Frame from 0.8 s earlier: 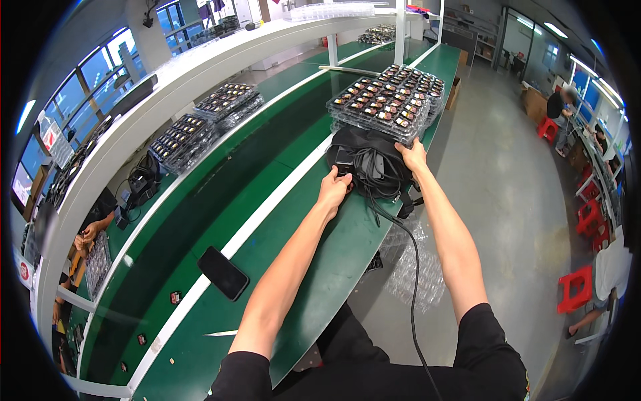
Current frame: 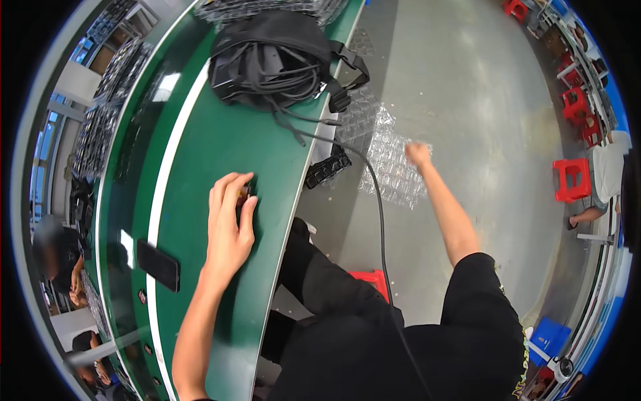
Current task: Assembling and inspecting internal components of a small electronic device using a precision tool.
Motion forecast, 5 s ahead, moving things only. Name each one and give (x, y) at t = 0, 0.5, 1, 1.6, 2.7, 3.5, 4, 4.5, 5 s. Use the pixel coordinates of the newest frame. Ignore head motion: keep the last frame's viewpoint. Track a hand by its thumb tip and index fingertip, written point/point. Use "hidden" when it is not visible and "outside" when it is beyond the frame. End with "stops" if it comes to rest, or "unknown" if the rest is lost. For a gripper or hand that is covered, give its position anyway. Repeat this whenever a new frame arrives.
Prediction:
clear plastic compartment tray: (397, 170) (397, 170) (389, 172) (409, 195) (233, 94) (195, 197) (207, 202) stops
small black electronic module: hidden hidden hidden hidden (133, 290) hidden hidden (141, 249) (138, 256)
left hand: (250, 199)/(250, 177) (242, 208)/(234, 182) (252, 201)/(236, 179) (245, 199)/(239, 177) (197, 289)/(196, 278) (140, 235)/(141, 243) (160, 242)/(155, 249) (148, 240)/(141, 235) (144, 248)/(139, 254)
right hand: (405, 145)/(405, 151) (391, 184)/(392, 193) (387, 197)/(383, 202) (410, 216)/(407, 225) (259, 29)/(300, 24) (237, 233)/(242, 205) (277, 249)/(269, 230) (325, 175)/(302, 122) (329, 132)/(339, 142)

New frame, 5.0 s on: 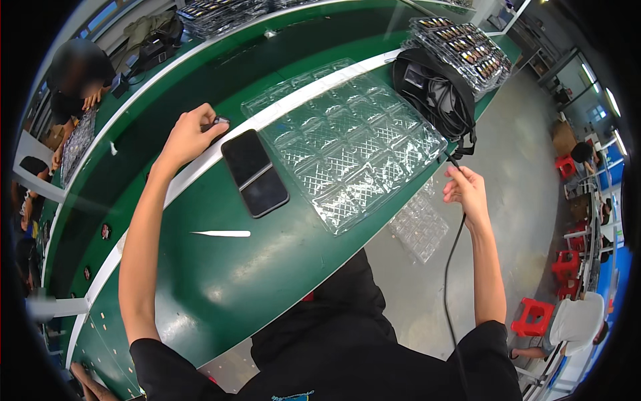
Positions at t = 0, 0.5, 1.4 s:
small black electronic module: (219, 123) (212, 153) (195, 251)
left hand: (225, 123)/(211, 124) (206, 149)/(201, 156) (191, 249)/(185, 254)
right hand: (448, 168)/(444, 178) (466, 150)/(469, 167) (326, 299)/(332, 298)

